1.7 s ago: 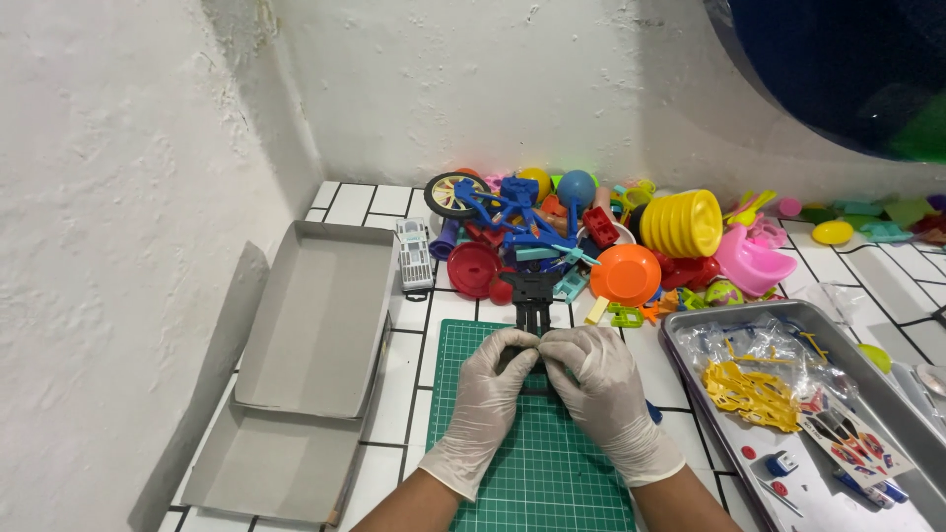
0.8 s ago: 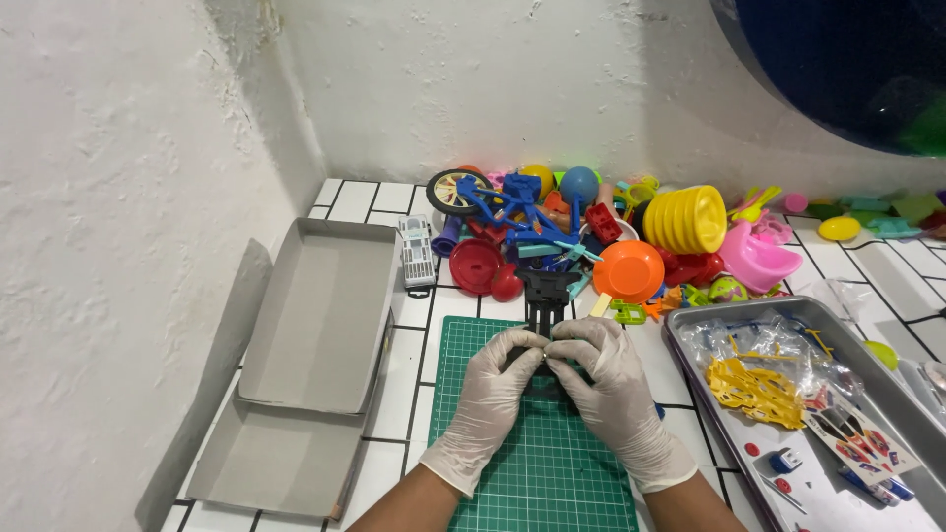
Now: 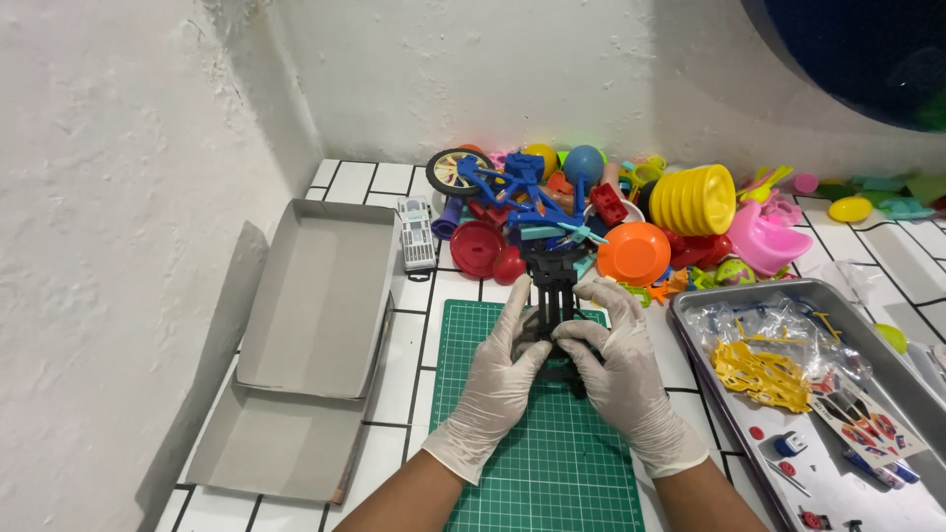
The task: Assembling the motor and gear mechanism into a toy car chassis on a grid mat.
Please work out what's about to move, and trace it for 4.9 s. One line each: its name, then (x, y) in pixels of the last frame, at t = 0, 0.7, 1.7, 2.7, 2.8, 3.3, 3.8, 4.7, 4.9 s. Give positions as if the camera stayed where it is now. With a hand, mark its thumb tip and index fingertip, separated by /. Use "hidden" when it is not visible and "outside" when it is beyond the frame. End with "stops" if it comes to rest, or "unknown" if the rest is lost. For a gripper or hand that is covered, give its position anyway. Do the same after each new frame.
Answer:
black toy car chassis: (554, 304) (555, 308) (557, 311) (562, 306) (561, 306) (559, 316) (555, 330) (562, 322) (560, 319)

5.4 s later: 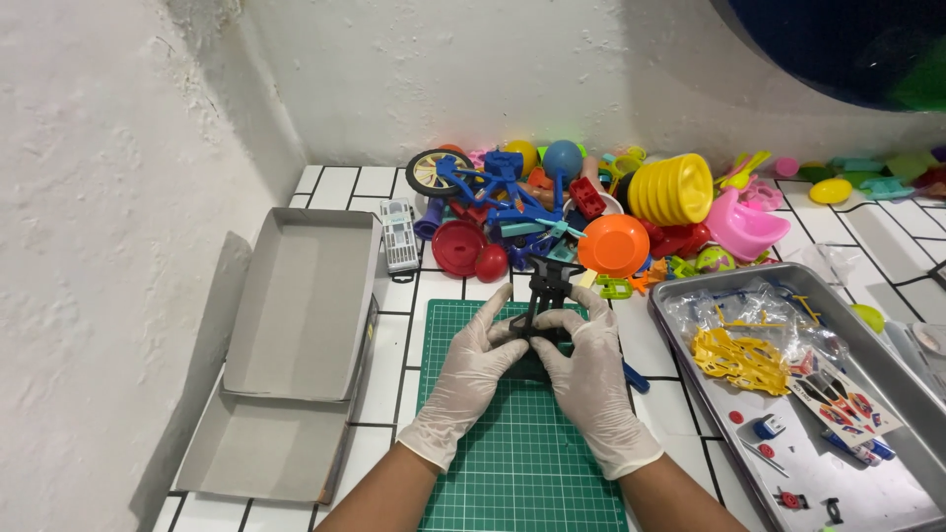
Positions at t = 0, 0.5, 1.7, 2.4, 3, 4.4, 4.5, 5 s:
black toy car chassis: (544, 310) (543, 308) (542, 306) (518, 295) (515, 303) (512, 331) (519, 337) (515, 343)
left hand: (528, 344)/(509, 283) (525, 339)/(505, 282) (531, 345)/(510, 285) (507, 326)/(482, 270) (506, 324)/(489, 274) (496, 315)/(511, 300) (505, 320)/(522, 304) (510, 325)/(524, 307)
right hand: (536, 340)/(538, 326) (535, 339)/(534, 327) (531, 336)/(533, 317) (528, 341)/(546, 282) (517, 372)/(522, 302) (541, 330)/(552, 284) (544, 325)/(554, 283) (562, 316)/(561, 287)

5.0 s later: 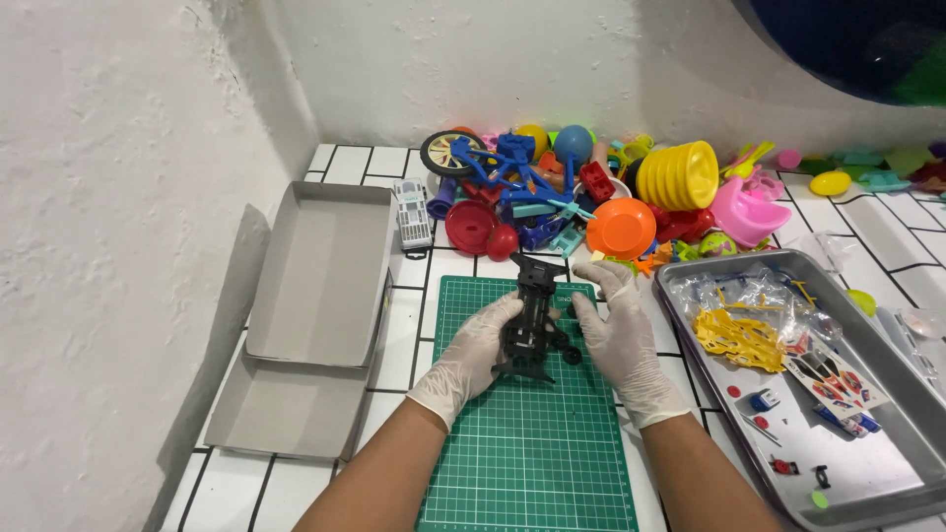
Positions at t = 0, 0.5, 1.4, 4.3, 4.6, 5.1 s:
black toy car chassis: (531, 319) (528, 325) (533, 367) (521, 364) stops
left hand: (527, 302)/(539, 286) (516, 308)/(523, 302) (519, 353)/(506, 338) unknown
right hand: (575, 296)/(575, 268) (598, 291)/(598, 269) (625, 276)/(623, 265) (834, 401)/(820, 392) (562, 321)/(546, 305) (538, 335)/(532, 309)

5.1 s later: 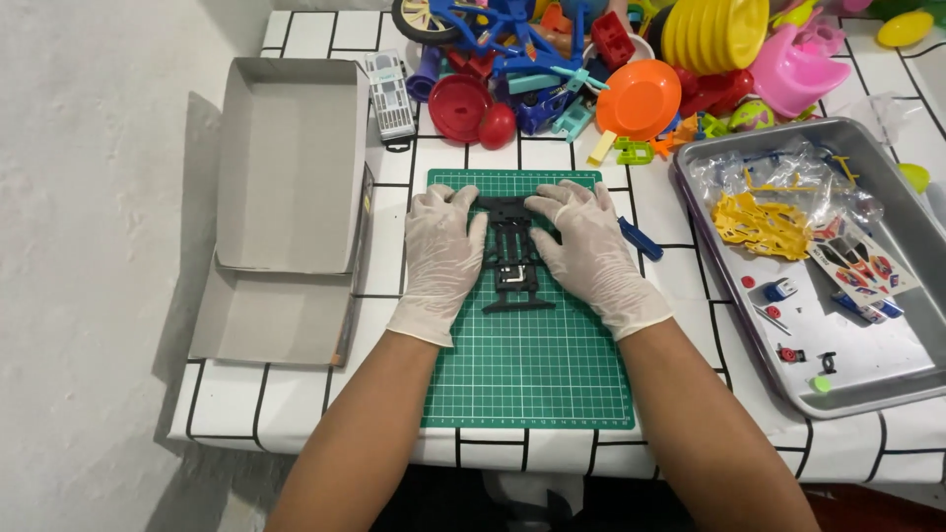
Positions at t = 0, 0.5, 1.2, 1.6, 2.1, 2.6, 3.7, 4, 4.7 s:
small black wheel: (560, 237) (560, 237) (560, 237) (546, 224) (523, 202) (488, 184) (513, 195) (511, 195) (513, 204)
left hand: (481, 215)/(474, 194) (489, 205)/(483, 175) (540, 245)/(546, 208) (550, 239)/(565, 228) (519, 216)/(539, 189) (497, 192)/(500, 165) (521, 202)/(521, 172) (522, 205)/(522, 175) (521, 212)/(518, 187)
right hand: (535, 233)/(529, 205) (696, 238)/(693, 219) (766, 313)/(766, 320) (766, 315)/(768, 324) (718, 245)/(714, 230) (533, 208)/(520, 195) (545, 211)/(537, 204) (544, 208)/(536, 200) (542, 214)/(531, 211)

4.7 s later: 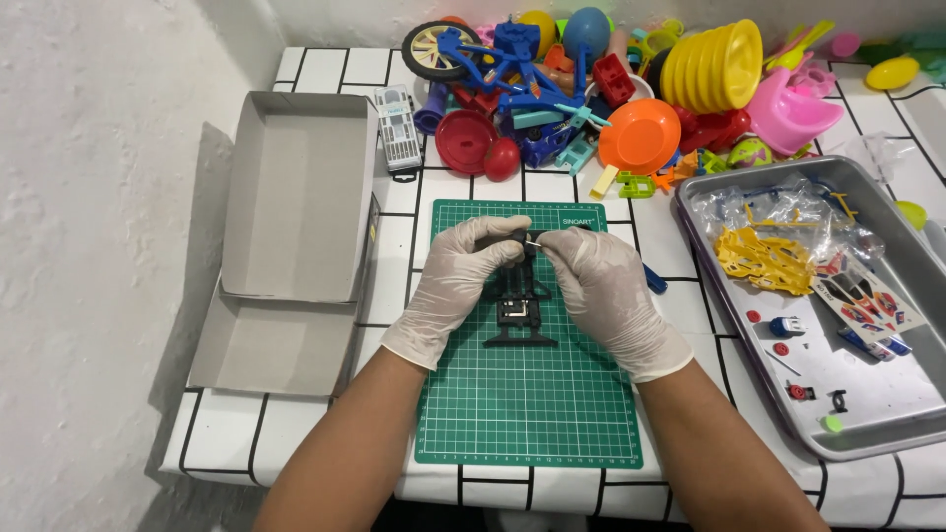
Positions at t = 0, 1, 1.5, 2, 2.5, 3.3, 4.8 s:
black toy car chassis: (516, 291) (516, 291) (516, 291) (516, 291) (516, 291) (520, 282) (543, 278)
small black wheel: (519, 235) (517, 226) (542, 234) (560, 223) (588, 217) (626, 193) hidden
thin metal axle: (534, 244) (541, 256) (539, 267) (543, 241) (549, 232) (603, 175) (542, 200)
left hand: (527, 244)/(524, 219) (524, 233)/(524, 211) (534, 237)/(539, 221) (541, 253)/(543, 251) (514, 226)/(529, 214) (503, 246)/(485, 212) (527, 243)/(535, 220)
right hand: (548, 246)/(537, 243) (572, 228)/(557, 206) (543, 246)/(545, 227) (554, 236)/(558, 202) (570, 229)/(576, 198) (627, 190)/(630, 174) (564, 220)/(560, 207)

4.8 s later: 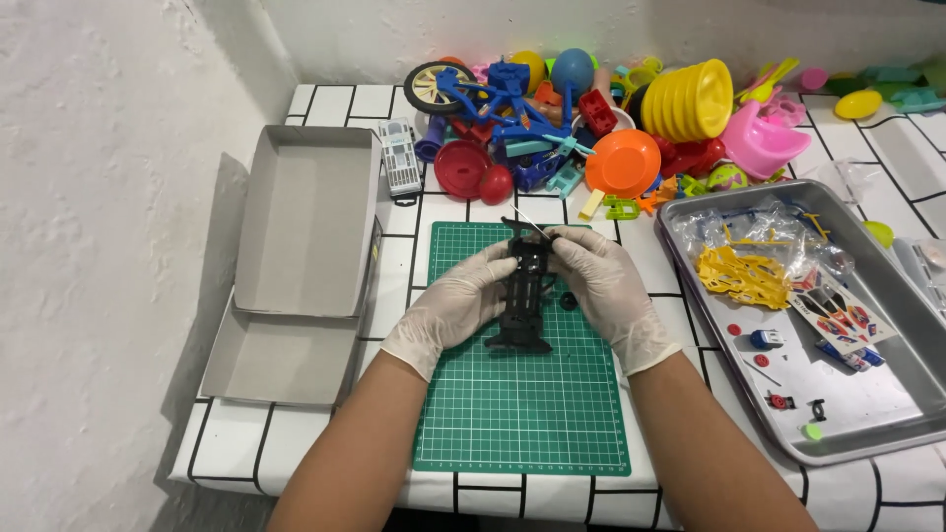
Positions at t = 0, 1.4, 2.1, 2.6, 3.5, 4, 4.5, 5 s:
black toy car chassis: (525, 288) (489, 271) (487, 269) (493, 276) (493, 290) (496, 298) stops
small black wheel: hidden (565, 242) (564, 241) (552, 248) (535, 278) (540, 294) stops
thin metal axle: (531, 222) (552, 239) (551, 240) (535, 250) (524, 276) (529, 289) stops
small light green gear: (811, 432) (811, 432) (811, 432) (811, 432) (811, 432) (812, 430) (690, 357) (563, 281)
left hand: (518, 261)/(526, 240) (484, 241)/(490, 224) (480, 237)/(485, 219) (495, 245)/(508, 226) (499, 277)/(512, 251) (502, 259)/(512, 254) (501, 256)/(517, 255) (499, 263)/(498, 236)
right hand: (551, 239)/(547, 228) (565, 238)/(558, 232) (567, 234)/(557, 231) (548, 254)/(549, 234) (561, 268)/(570, 240) (813, 431)/(831, 446) (812, 434)/(855, 441) (563, 286)/(566, 266)

